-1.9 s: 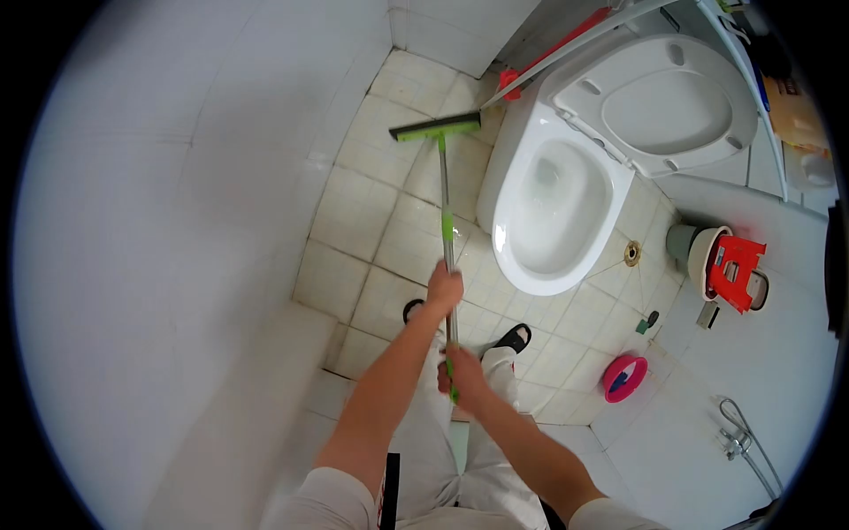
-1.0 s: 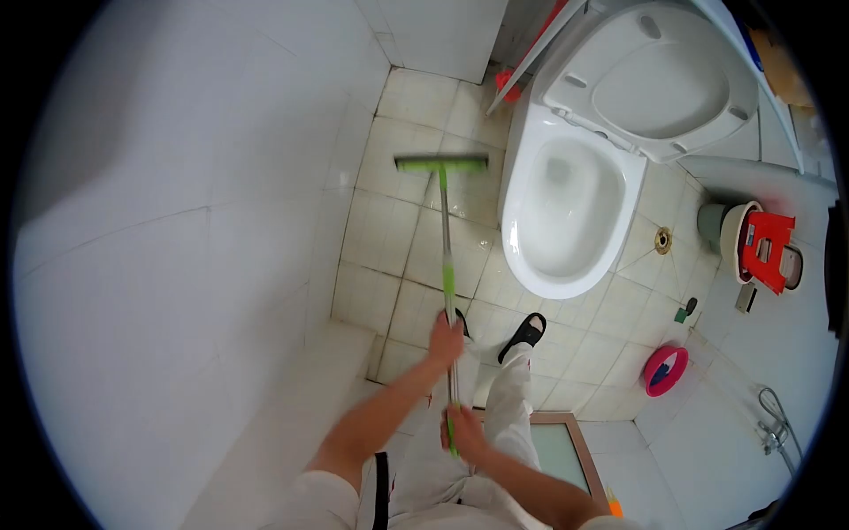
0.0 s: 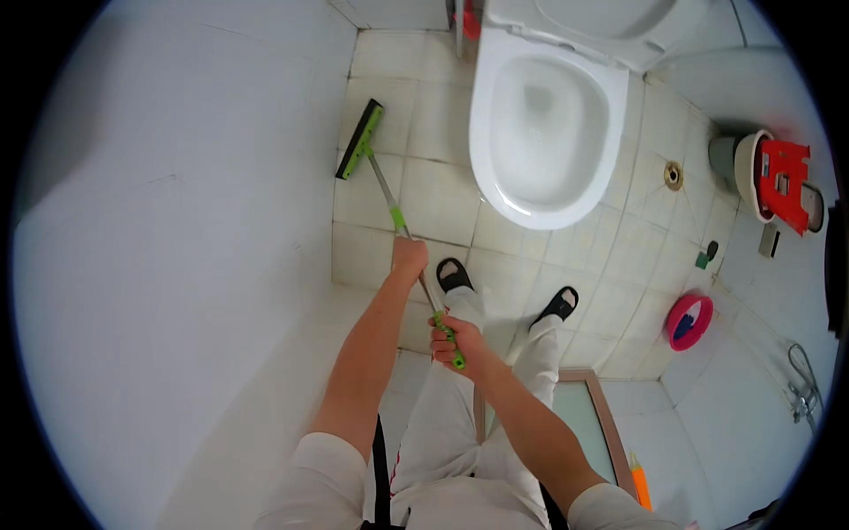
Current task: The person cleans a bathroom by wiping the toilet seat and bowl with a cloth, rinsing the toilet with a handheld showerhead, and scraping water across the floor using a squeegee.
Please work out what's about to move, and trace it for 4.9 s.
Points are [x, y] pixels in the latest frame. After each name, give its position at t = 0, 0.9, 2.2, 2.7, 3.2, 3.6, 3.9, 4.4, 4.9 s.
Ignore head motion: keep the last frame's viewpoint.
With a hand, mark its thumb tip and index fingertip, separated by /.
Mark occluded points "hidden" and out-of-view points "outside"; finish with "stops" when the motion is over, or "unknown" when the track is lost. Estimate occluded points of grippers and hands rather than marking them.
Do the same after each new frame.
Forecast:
green long-handled floor squeegee: [395, 215] [617, 348] [590, 344] [695, 302] [682, 262] [673, 294] [566, 390] [554, 356] [607, 319]
left hand: [420, 249]/[415, 250] [605, 372]/[602, 372] [564, 359]/[563, 360] [672, 318]/[670, 322] [657, 281]/[656, 283] [651, 325]/[649, 326] [548, 417]/[544, 421] [537, 375]/[530, 381] [584, 339]/[581, 340]
right hand: [443, 316]/[438, 325] [626, 450]/[622, 453] [641, 402]/[636, 402] [696, 401]/[691, 395] [698, 365]/[695, 361] [641, 417]/[634, 404] [519, 497]/[511, 501] [518, 447]/[515, 444] [575, 413]/[569, 410]

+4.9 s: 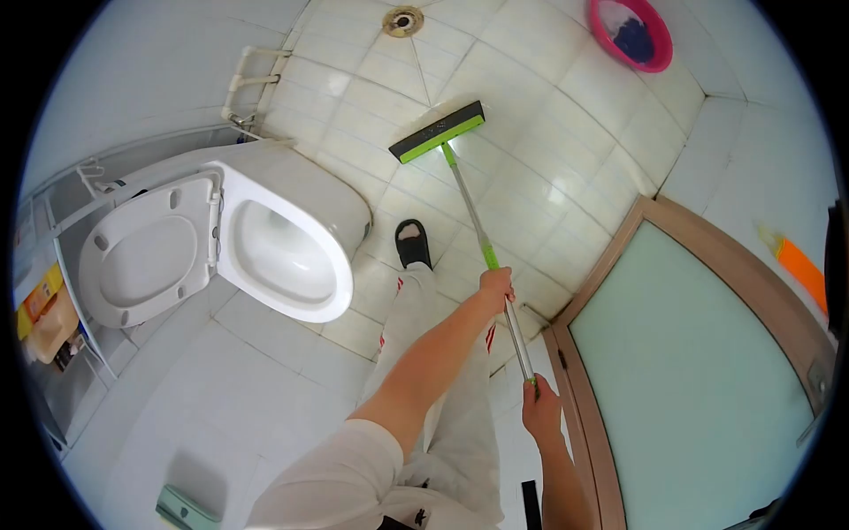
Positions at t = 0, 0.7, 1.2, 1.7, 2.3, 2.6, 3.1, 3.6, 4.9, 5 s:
green long-handled floor squeegee: [486, 246] [437, 158] [445, 117] [580, 238] [526, 35] [459, 43] [317, 63] [277, 54] outside outside
left hand: [511, 273]/[507, 280] [468, 183]/[467, 189] [479, 143]/[476, 155] [608, 265]/[608, 280] [539, 60]/[539, 69] [500, 80]/[503, 90] [368, 79]/[370, 82] [318, 65]/[321, 66] outside outside
right hand: [530, 386]/[536, 377] [481, 304]/[487, 297] [496, 289]/[506, 270] [639, 393]/[633, 399] [666, 151]/[655, 143] [676, 169]/[666, 154] [399, 18]/[404, 34] [339, 33]/[346, 43] outside outside

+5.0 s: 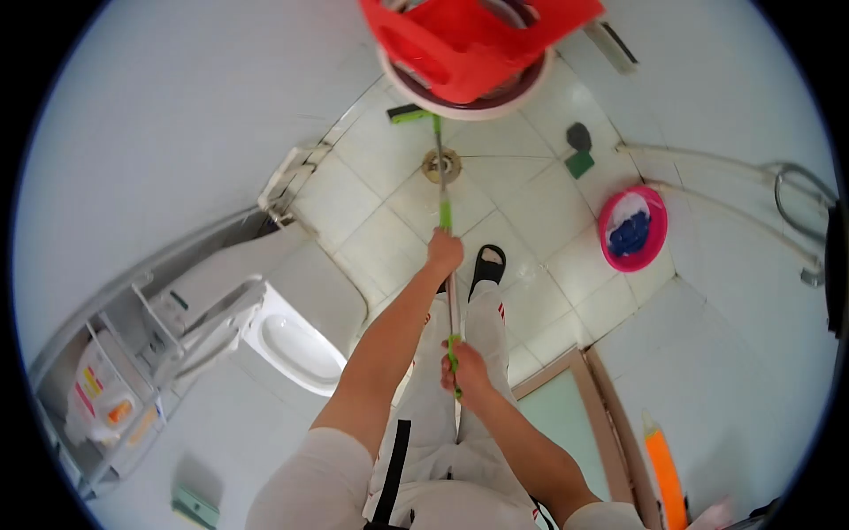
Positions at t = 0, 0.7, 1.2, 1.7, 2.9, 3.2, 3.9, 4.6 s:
green long-handled floor squeegee: [446, 216] [548, 227] [457, 225] [445, 219] [506, 213] [572, 182] [534, 292] [510, 334]
left hand: [455, 242]/[447, 241] [532, 251]/[527, 250] [455, 260]/[452, 257] [443, 253]/[440, 249] [508, 236]/[499, 248] [559, 206]/[553, 218] [517, 317]/[511, 317] [496, 350]/[489, 347]
right hand: [456, 344]/[443, 351] [533, 357]/[518, 362] [611, 255]/[622, 254] [596, 239]/[597, 232] [580, 269]/[582, 267] [572, 284]/[557, 285] [549, 396]/[543, 405] [487, 420]/[476, 434]

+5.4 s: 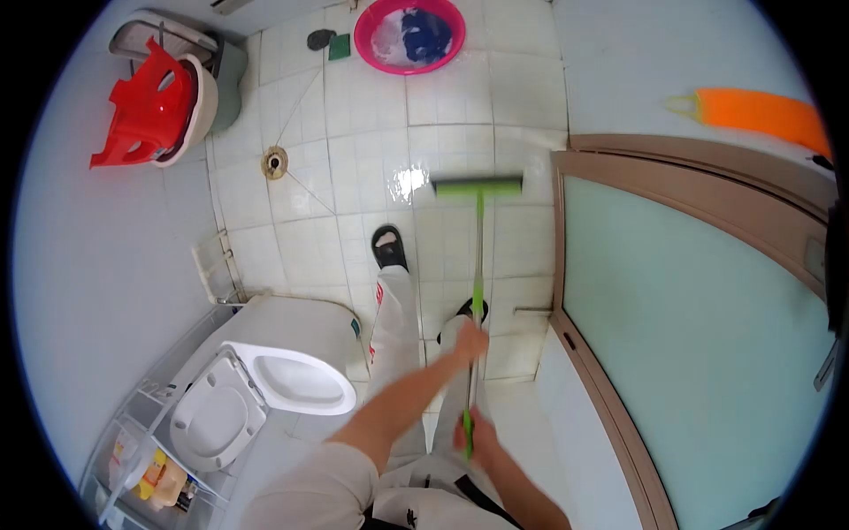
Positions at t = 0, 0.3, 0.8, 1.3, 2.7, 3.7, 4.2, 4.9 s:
green long-handled floor squeegee: [478, 294] [513, 244] [501, 285] [407, 279] hidden hidden [141, 313] [103, 294]
left hand: [483, 328]/[476, 320] [513, 278]/[509, 285] [502, 325]/[497, 326] [428, 310]/[421, 310] unknown
right hand: [474, 406]/[462, 421] [509, 351]/[499, 365] [493, 401]/[484, 421] [437, 393]/[432, 415] unknown

